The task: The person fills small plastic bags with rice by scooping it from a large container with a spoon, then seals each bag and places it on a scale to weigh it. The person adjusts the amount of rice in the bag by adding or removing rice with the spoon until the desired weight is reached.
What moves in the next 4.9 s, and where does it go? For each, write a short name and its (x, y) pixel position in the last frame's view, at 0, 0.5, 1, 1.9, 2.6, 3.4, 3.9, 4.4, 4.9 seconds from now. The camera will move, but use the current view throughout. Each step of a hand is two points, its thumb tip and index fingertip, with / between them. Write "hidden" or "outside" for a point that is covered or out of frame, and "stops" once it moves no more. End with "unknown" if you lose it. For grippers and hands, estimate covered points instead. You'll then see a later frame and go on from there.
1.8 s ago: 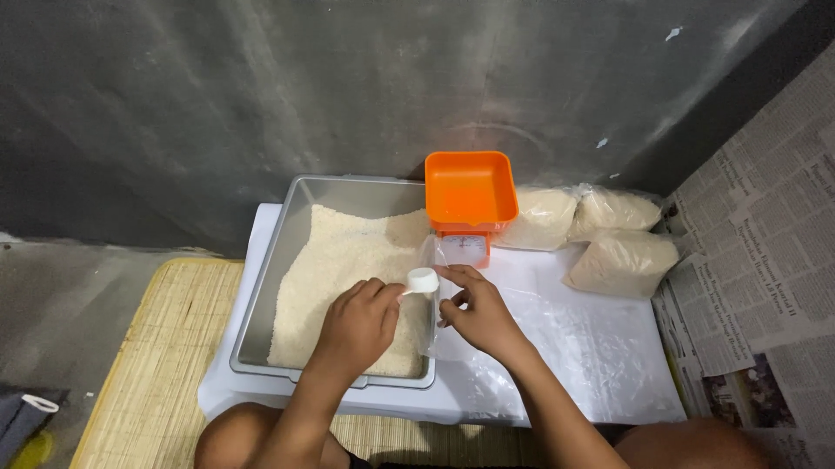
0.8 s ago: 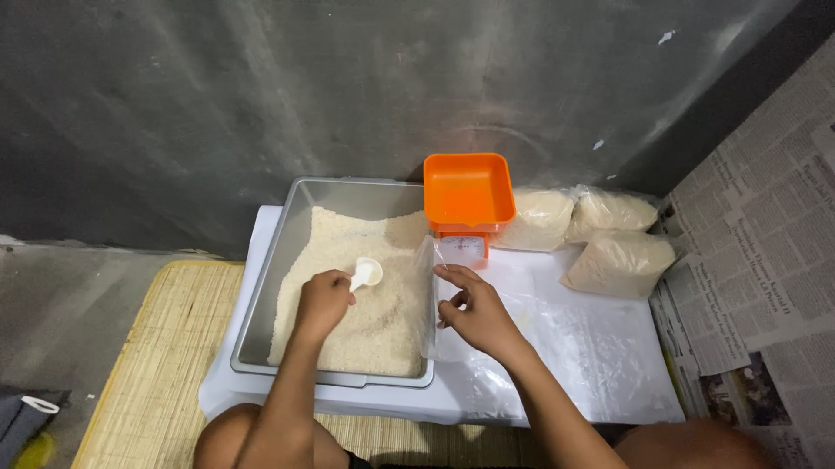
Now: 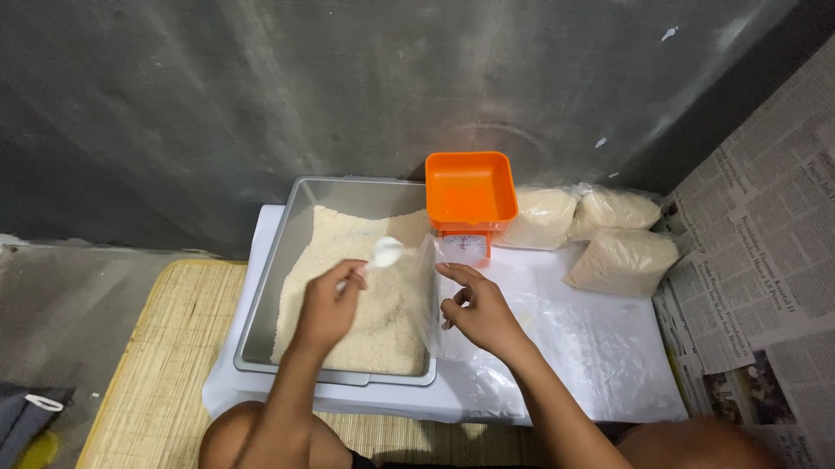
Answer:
white plastic scoop: (380, 257) (361, 280) (388, 267) (365, 280) (382, 251) (371, 265) (374, 251) (367, 282) (415, 275)
left hand: (358, 279)/(370, 269) (345, 291)/(350, 289) (362, 282)/(378, 277) (348, 287)/(356, 286) (358, 281)/(367, 266) (348, 275)/(363, 280) (353, 277)/(358, 268) (350, 291)/(357, 290) (388, 298)/(399, 288)

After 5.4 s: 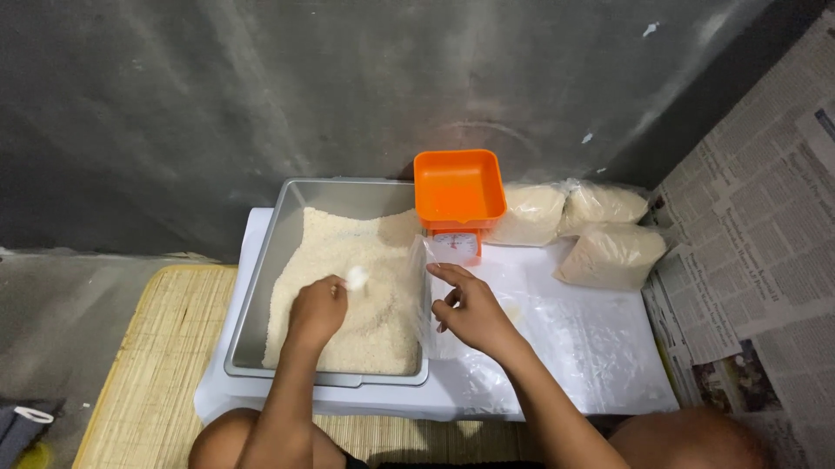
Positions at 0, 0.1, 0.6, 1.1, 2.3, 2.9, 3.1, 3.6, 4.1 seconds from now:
white plastic scoop: (352, 280) (344, 278) (384, 265) (348, 287) (345, 287) (358, 265) (394, 268) (356, 285) (358, 269)
left hand: (337, 291)/(343, 290) (332, 289)/(338, 290) (355, 287)/(370, 279) (335, 298)/(337, 303) (333, 297)/(335, 303) (332, 277)/(346, 279) (368, 292)/(378, 281) (338, 293)/(344, 294) (334, 277)/(349, 285)

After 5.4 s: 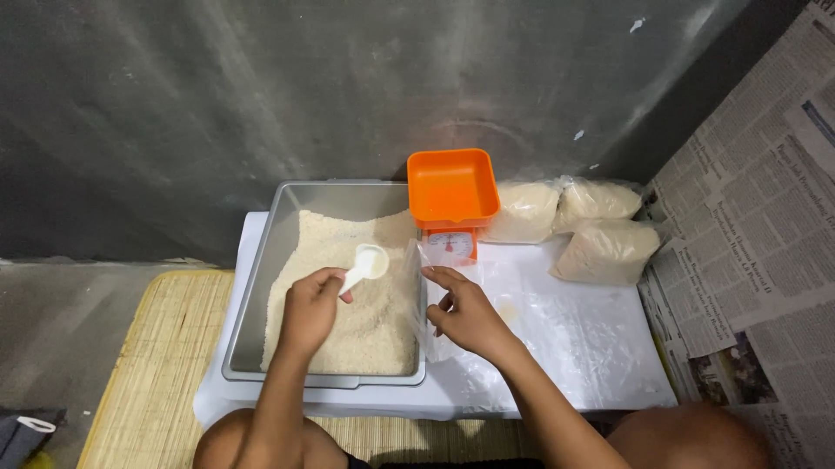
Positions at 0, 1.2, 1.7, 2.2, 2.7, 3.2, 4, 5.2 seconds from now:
white plastic scoop: (364, 266) (367, 267) (332, 276) (353, 285) (398, 274) (347, 281) (385, 263) (396, 279)
left hand: (337, 281)/(355, 284) (339, 281)/(357, 282) (325, 291)/(326, 294) (335, 291)/(343, 291) (373, 300)/(388, 285) (333, 291)/(342, 290) (358, 290)/(369, 283) (370, 306)/(386, 292)

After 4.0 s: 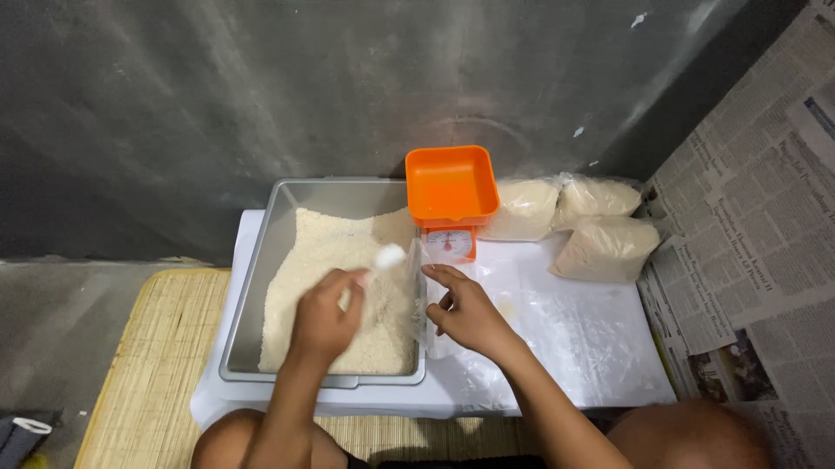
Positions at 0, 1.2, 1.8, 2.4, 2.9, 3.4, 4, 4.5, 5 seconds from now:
white plastic scoop: (382, 261) (395, 277) (370, 319) stops
clear plastic bag with a little rice: (425, 304) (432, 302) (473, 272) (494, 285) (478, 260) (481, 260) (491, 268) (504, 272) (498, 285)
left hand: (355, 287)/(366, 281) (367, 304)/(383, 290) (436, 242)/(439, 231) (432, 208)/(436, 212) (413, 205)/(402, 225) (430, 215)/(430, 217) (447, 236)/(443, 234) (447, 241)/(450, 239) (433, 256)/(443, 242)
right hand: (438, 311)/(427, 271) (445, 307)/(432, 268) (496, 261)/(488, 223) (544, 250)/(540, 223) (556, 234)/(563, 243) (549, 225)/(548, 236) (561, 233)/(551, 240) (572, 254)/(573, 263) (562, 248)/(543, 261)

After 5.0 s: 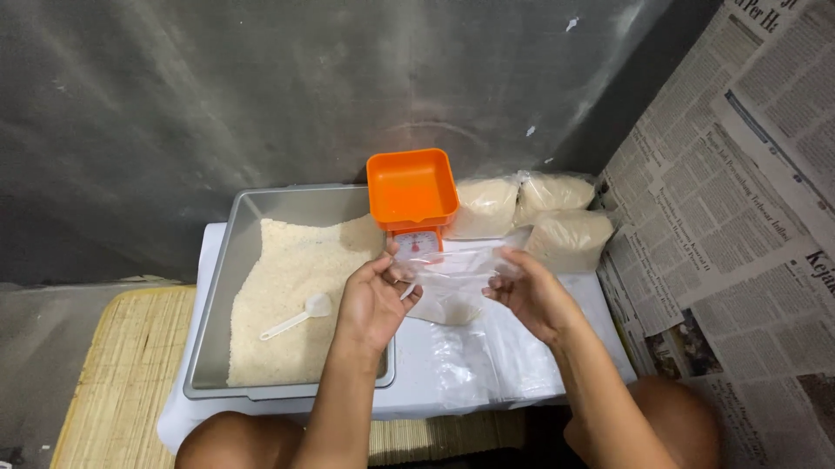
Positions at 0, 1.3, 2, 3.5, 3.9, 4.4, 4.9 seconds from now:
left hand: (388, 257)/(398, 242) (376, 242)/(383, 241) (379, 243)/(385, 245) (390, 248)/(393, 246) (398, 251)/(402, 249) stops
right hand: (510, 241)/(495, 255) (512, 250)/(522, 239) (516, 246)/(523, 248) (518, 262)/(526, 258) (521, 251)/(525, 251) (520, 257)/(522, 255) (511, 270)/(526, 270)

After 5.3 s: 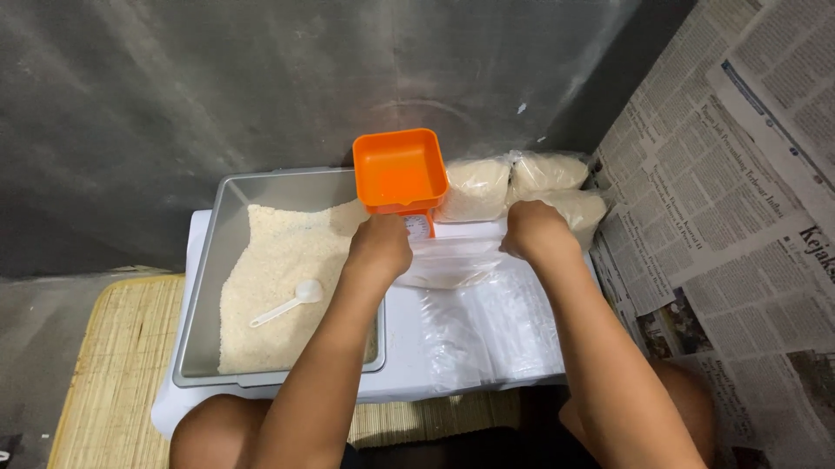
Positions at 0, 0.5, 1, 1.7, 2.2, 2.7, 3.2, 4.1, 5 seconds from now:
clear plastic bag with a little rice: (450, 262) (449, 264) (447, 272) (447, 278) (445, 275) (447, 276) (448, 273) (449, 269) (444, 281)
left hand: (401, 246)/(396, 239) (389, 236)/(392, 234) (396, 250)/(394, 243) (403, 260)/(394, 252) (393, 251)/(396, 246) (390, 264)/(390, 257) (396, 265)/(394, 258) (389, 255)/(387, 255) (407, 264)/(392, 252)
right hand: (515, 247)/(522, 236) (511, 240)/(517, 232) (484, 262)/(508, 257) (493, 261)/(506, 265) (504, 243)/(506, 243) (501, 262)/(505, 255) (500, 263)/(502, 259) (503, 261)/(510, 258) (466, 283)/(471, 261)

